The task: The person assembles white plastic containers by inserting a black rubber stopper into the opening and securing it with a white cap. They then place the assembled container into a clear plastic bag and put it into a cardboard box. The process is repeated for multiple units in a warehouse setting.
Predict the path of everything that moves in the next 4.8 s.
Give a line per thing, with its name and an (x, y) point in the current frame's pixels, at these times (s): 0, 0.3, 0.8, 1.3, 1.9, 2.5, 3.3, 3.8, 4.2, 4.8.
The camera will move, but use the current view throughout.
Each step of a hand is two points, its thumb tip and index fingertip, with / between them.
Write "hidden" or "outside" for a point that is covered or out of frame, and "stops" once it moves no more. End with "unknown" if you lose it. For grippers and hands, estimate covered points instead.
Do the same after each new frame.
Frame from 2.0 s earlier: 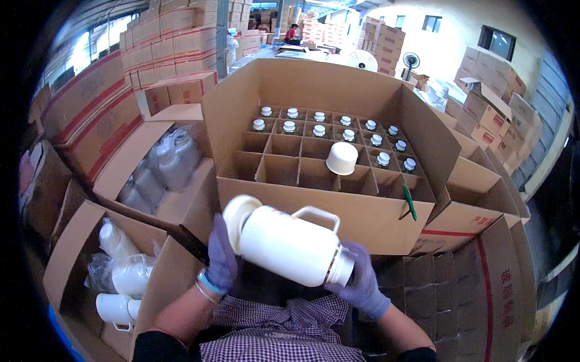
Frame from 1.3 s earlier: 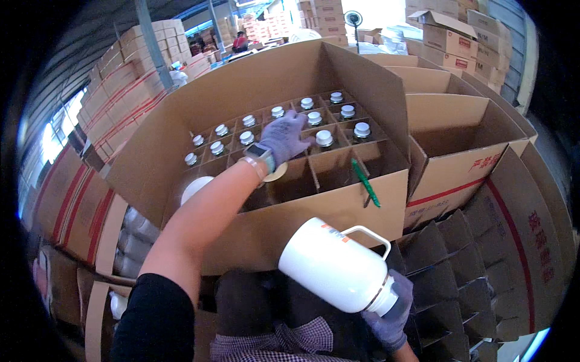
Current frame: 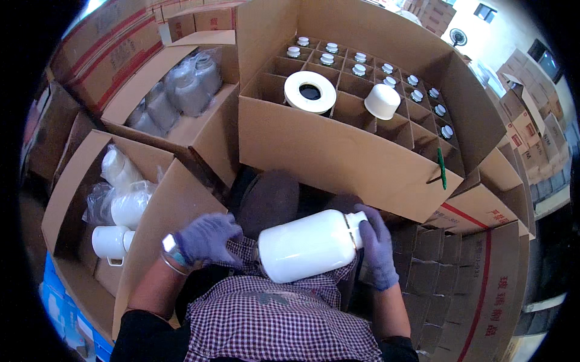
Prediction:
white thermos jug shell with handle: (308, 245) (309, 224) (379, 258) (341, 221) (274, 146) (349, 242) (393, 218) (393, 218) (393, 218) (338, 211)
white cup-shaped cap: (382, 101) (382, 101) (382, 101) (382, 101) (318, 155) (294, 271) (315, 264) (315, 264) (315, 264) (302, 261)
white base ring with black plug: (310, 92) (310, 92) (310, 92) (310, 92) (310, 92) (310, 92) (332, 83) (334, 155) (332, 161) (326, 179)
glass thermos liner with white stopper: (258, 253) (276, 248) (311, 236) (260, 217) hidden hidden hidden hidden hidden hidden
left hand: (244, 260)/(246, 227) (271, 229)/(268, 199) (269, 233)/(273, 197) (230, 205)/(245, 188) (200, 174)/(215, 158) (304, 237)/(301, 216) (307, 67)/(328, 75) (320, 156)/(331, 140) (332, 187)/(329, 149) (306, 175)/(311, 173)
right hand: (360, 224)/(357, 210) (368, 221)/(360, 207) (304, 267)/(364, 198) (282, 241)/(283, 176) (325, 174)/(320, 130) (332, 209)/(336, 193) (348, 188)/(371, 161) (325, 170)/(346, 145) (328, 169)/(347, 143) (336, 185)/(328, 175)

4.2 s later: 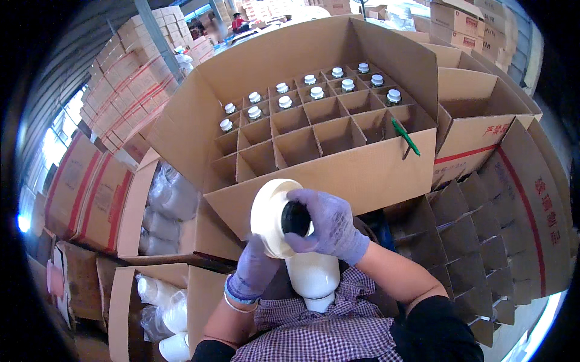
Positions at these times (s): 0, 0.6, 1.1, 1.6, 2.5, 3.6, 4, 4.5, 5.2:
white thermos jug shell with handle: (314, 273) (311, 259) (311, 268) (310, 263) (332, 279) (312, 298) (313, 308) (334, 287) (314, 261)
white base ring with black plug: (282, 218) (305, 223) (307, 236) (304, 225) (346, 245) (318, 273) (334, 293) (356, 256) (319, 218)
green-handled metal tool: (406, 138) (406, 138) (406, 138) (406, 138) (406, 138) (373, 157) (323, 266) (336, 239) hidden
left hand: (290, 240)/(286, 201) (287, 229)/(297, 220) (290, 256)/(305, 243) (284, 226)/(283, 219) (330, 299)/(316, 263) (282, 289)/(299, 263) (297, 289)/(324, 268) (324, 308)/(312, 269) (177, 321)/(160, 314)
right hand: (291, 220)/(294, 189) (320, 220)/(310, 214) (320, 224)/(305, 233) (320, 234)/(309, 222) (329, 272)/(314, 241) (368, 153)/(374, 148) (348, 318)/(339, 316) (345, 252)/(352, 237) (415, 121)/(414, 109)

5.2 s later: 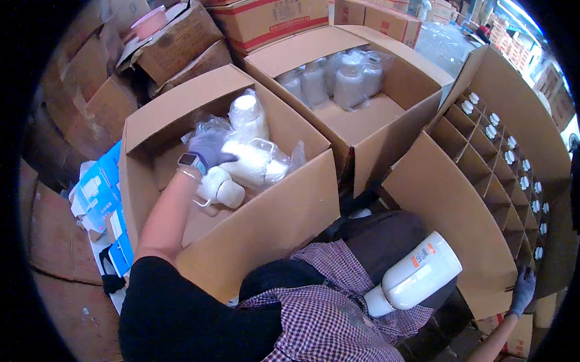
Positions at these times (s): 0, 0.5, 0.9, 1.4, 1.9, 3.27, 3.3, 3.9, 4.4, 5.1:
white thermos jug shell with handle: (419, 272) (419, 272) (419, 272) (419, 272) (419, 272) (467, 301) (467, 310) outside hidden hidden
white cup-shaped cap: (378, 302) (378, 302) (378, 302) (378, 302) (378, 302) (440, 347) (442, 356) hidden hidden hidden
clear plastic bag: (265, 160) (272, 158) (344, 115) (498, 179) (481, 198) (476, 317) (472, 326) outside hidden hidden
white thermos jug shell with handle: (211, 184) (211, 184) (211, 184) (211, 184) (211, 184) (211, 184) (211, 184) (211, 184) (211, 184) (236, 175)
white cup-shaped cap: (231, 195) (231, 195) (231, 195) (231, 195) (231, 195) (231, 195) (231, 195) (231, 195) (231, 195) (244, 188)
left hand: (240, 166)/(228, 142) (277, 176)/(283, 162) (311, 65)/(331, 65) (489, 97)/(512, 118) (445, 232)/(453, 200) (438, 337)/(437, 331) (421, 355)/(425, 348) (421, 198)/(420, 199) (204, 134)/(194, 129) (217, 181)/(218, 170)
right hand: (521, 273)/(528, 267) (513, 275)/(523, 269) (510, 284)/(520, 272) (431, 205)/(461, 195) (469, 218)/(478, 215) (425, 337)/(454, 349) (431, 344)/(454, 355) outside outside (457, 331)/(464, 328)

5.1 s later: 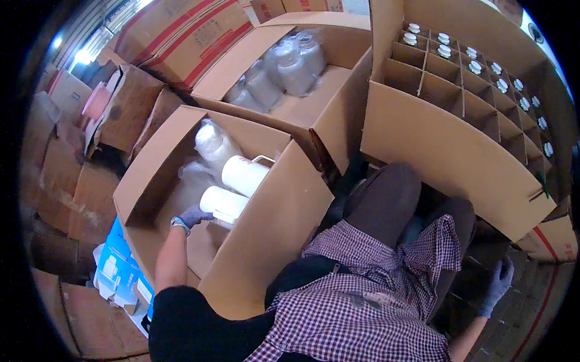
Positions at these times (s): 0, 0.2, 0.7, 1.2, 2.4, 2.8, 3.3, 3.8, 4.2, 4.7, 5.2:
white thermos jug shell with handle: (222, 204) (197, 184) (403, 208) (414, 149) (462, 171) (495, 213) (491, 225) (484, 233) (422, 243) (430, 221) (428, 263)
white cup-shaped cap: (234, 217) (232, 212) (467, 258) (515, 116) (504, 110) stops
white base ring with black plug: (205, 200) (175, 166) (331, 169) (349, 131) (402, 102) (451, 95) stops
glass thermos liner with white stopper: (410, 39) (410, 39) (410, 39) (410, 39) (410, 39) (410, 39) (402, 37) (448, 188) (379, 249) (409, 257) (446, 267)
left hand: (211, 217)/(209, 206) (184, 197)/(173, 172) (324, 223)/(323, 157) (349, 139)/(368, 129) (398, 115)/(395, 108) (452, 76)/(435, 62) (408, 29)/(391, 16) (444, 194)/(448, 80) (363, 262)/(373, 220) (381, 207)/(384, 186) (401, 248)/(411, 218)
right hand: (500, 261)/(504, 255) (499, 245)/(503, 235) (469, 240)/(458, 204) (509, 127)/(533, 108) (482, 239)/(502, 223) (509, 264)/(535, 255) (517, 267)/(533, 257) (538, 262)/(537, 237) (478, 229)/(478, 215) (483, 243)/(500, 220) (458, 310)/(520, 243)

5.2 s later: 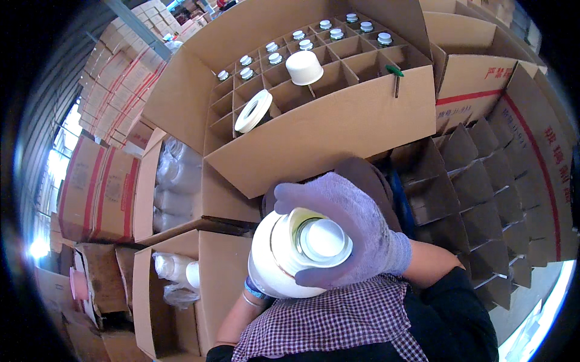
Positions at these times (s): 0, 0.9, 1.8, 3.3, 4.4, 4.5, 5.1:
white thermos jug shell with handle: (288, 252) (266, 199) (239, 201) (306, 208) stops
white cup-shaped cap: (304, 68) (304, 68) (298, 178) (325, 250) stops
white base ring with black plug: (254, 111) (254, 111) (254, 111) (253, 164) (265, 154) (262, 159) (246, 164)
glass thermos liner with white stopper: (322, 239) (316, 175) hidden hidden hidden hidden hidden
left hand: (294, 249)/(297, 219) (249, 229)/(253, 198) (232, 236)/(224, 219) (286, 198)/(233, 151) (295, 177)/(258, 133) (295, 182)/(261, 138) (226, 165)/(240, 139)
right hand: (300, 279)/(282, 193) (283, 199)/(294, 135) (306, 203)/(295, 153) (254, 181)/(251, 134) (260, 158)/(253, 129) (259, 158)/(252, 133) (249, 174)/(238, 138)

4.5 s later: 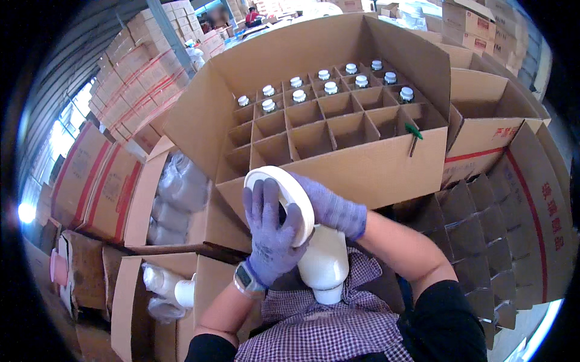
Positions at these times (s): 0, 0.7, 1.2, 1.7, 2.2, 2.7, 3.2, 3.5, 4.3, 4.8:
green-handled metal tool: (414, 133) (414, 133) (414, 133) (414, 133) (414, 133) (414, 133) (414, 133) (414, 133) (399, 112) (342, 262)
white thermos jug shell with handle: (324, 261) (324, 261) (324, 261) (313, 248) (316, 254) (309, 268) (327, 274) (317, 292) (311, 284) (319, 306)
white cup-shaped cap: (328, 294) (328, 294) (328, 294) (325, 295) (326, 300) (325, 306) hidden hidden hidden hidden
white base ring with black plug: (281, 205) (265, 209) (289, 194) (310, 218) (309, 229) (310, 236) (342, 233) (345, 259) (329, 254) (349, 292)
left hand: (310, 231)/(288, 189) (255, 214)/(261, 182) (280, 219)/(279, 197) (289, 225)/(304, 223) (319, 261)/(318, 235) (299, 226)/(294, 217) (337, 285)/(316, 252) (326, 288)/(321, 259) (297, 281)/(309, 257) (317, 280)/(344, 266)
right hand: (280, 205)/(276, 179) (270, 221)/(264, 184) (312, 173)/(304, 177) (330, 218)/(319, 218) (328, 220)/(313, 224) (327, 260)/(315, 243) (329, 251)/(327, 218) (338, 281)/(314, 245) (397, 119)/(398, 114) (372, 303)/(353, 303)

